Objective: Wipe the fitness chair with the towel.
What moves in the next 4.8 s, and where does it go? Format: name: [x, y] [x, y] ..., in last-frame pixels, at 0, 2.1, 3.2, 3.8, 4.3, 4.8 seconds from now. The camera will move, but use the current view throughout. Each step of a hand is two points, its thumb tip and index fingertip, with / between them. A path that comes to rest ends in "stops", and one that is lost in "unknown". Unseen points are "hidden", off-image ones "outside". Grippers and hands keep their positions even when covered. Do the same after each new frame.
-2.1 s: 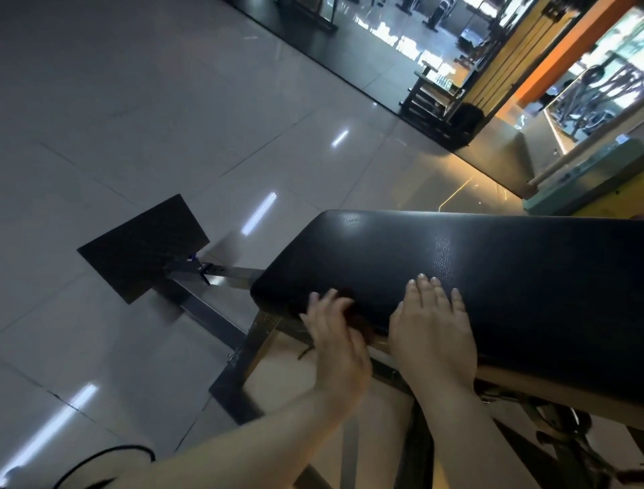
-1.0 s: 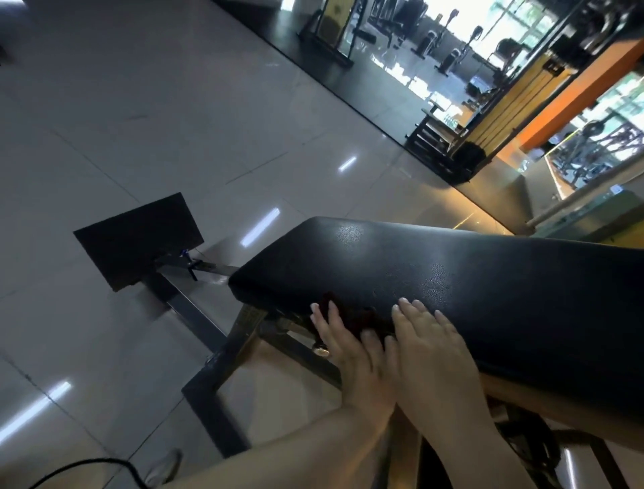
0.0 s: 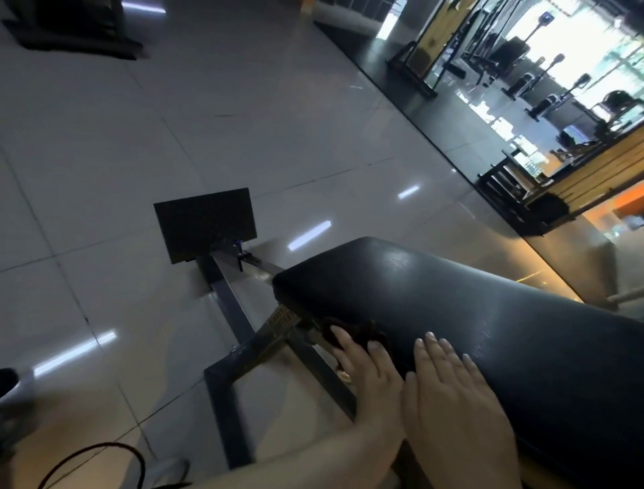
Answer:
dark brown towel: [354, 335] [290, 286] [391, 343] [493, 444] [457, 394] [450, 381]
left hand: [378, 358]/[347, 349] [302, 286]/[275, 276] [420, 368]/[408, 351] [420, 335]/[428, 367] [437, 365]/[457, 359] [402, 351]/[431, 347]
right hand: [420, 378]/[432, 351] [345, 338]/[371, 315] [394, 416]/[413, 353] outside/[525, 424] [467, 454]/[484, 382] [451, 422]/[478, 365]

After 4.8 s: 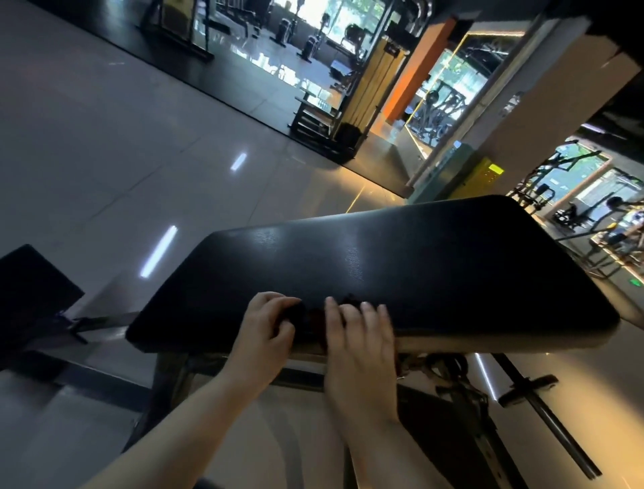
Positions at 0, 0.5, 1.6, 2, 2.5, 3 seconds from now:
dark brown towel: [324, 323] [383, 339] [421, 332] [521, 326] [585, 336] [582, 329]
left hand: [283, 324]/[301, 306] [298, 320]/[305, 302] [397, 314]/[393, 290] [492, 316]/[482, 293] [527, 322]/[509, 294] [551, 300]/[544, 279]
right hand: [338, 350]/[336, 298] [386, 365]/[396, 304] [426, 365]/[426, 312] [513, 337]/[543, 290] [604, 337]/[608, 298] [609, 324]/[598, 290]

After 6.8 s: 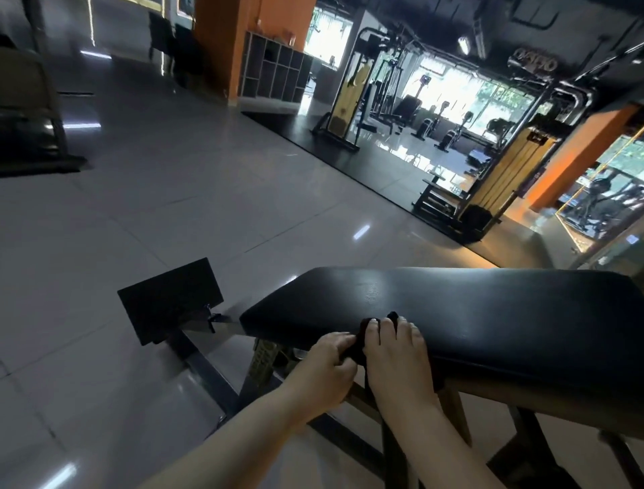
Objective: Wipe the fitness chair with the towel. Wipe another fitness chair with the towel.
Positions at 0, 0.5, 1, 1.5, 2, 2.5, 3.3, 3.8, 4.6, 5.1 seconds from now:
dark brown towel: hidden hidden [243, 283] [254, 256] [240, 371] outside hidden hidden hidden hidden
left hand: [355, 356]/[372, 338] [261, 326]/[277, 316] [236, 274]/[237, 273] [266, 234]/[270, 240] [282, 360]/[276, 376] outside unknown

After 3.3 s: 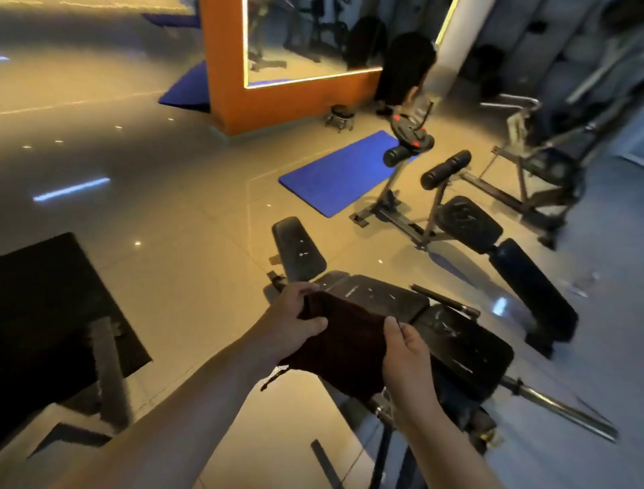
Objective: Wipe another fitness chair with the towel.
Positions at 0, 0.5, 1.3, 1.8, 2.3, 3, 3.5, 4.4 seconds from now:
dark brown towel: [340, 343] [418, 329] [466, 349] [472, 360] [481, 357] [472, 347] [463, 341] [472, 342]
left hand: [329, 319]/[323, 288] [400, 304]/[407, 297] [458, 330]/[470, 320] [429, 344]/[442, 342] [428, 337]/[431, 333] [427, 337]/[425, 330] stops
right hand: [388, 316]/[375, 322] [450, 344]/[458, 336] [484, 361]/[496, 350] [455, 340]/[484, 352] [463, 344]/[481, 342] [452, 335]/[464, 329] [447, 330]/[460, 324] [462, 328]/[473, 316]

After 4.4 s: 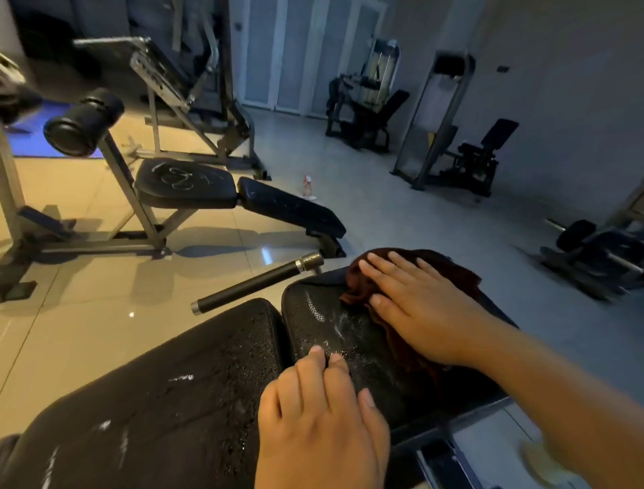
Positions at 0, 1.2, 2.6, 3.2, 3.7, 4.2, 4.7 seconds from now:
dark brown towel: [408, 297] [406, 352] [369, 334] [366, 353] [369, 363] [372, 362] [373, 399]
left hand: [352, 400]/[327, 373] [348, 417]/[304, 373] [356, 435]/[305, 362] [358, 437]/[313, 360] [357, 433]/[313, 359] [367, 448]/[331, 359] [367, 409]/[351, 370]
right hand: [370, 291]/[357, 253] [375, 351]/[352, 307] [327, 331]/[314, 288] [331, 362]/[310, 318] [337, 369]/[307, 329] [329, 368]/[303, 324] [390, 363]/[353, 338]

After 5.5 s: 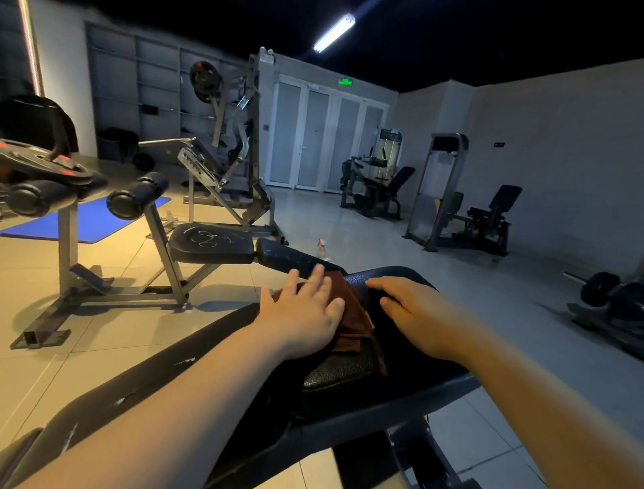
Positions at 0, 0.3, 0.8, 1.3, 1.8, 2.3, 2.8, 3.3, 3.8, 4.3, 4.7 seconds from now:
dark brown towel: [337, 318] [318, 329] [318, 334] [317, 334] [323, 341] [329, 347] [336, 348] [346, 356] [349, 341] [350, 337] [315, 339]
left hand: [342, 298]/[332, 277] [320, 306]/[318, 284] [323, 310]/[324, 287] [317, 305]/[310, 282] [330, 317]/[326, 289] [334, 333]/[341, 301] [344, 339]/[356, 303] [370, 360]/[381, 314] [377, 333]/[385, 299] [389, 334]/[388, 296] [328, 308]/[335, 284]

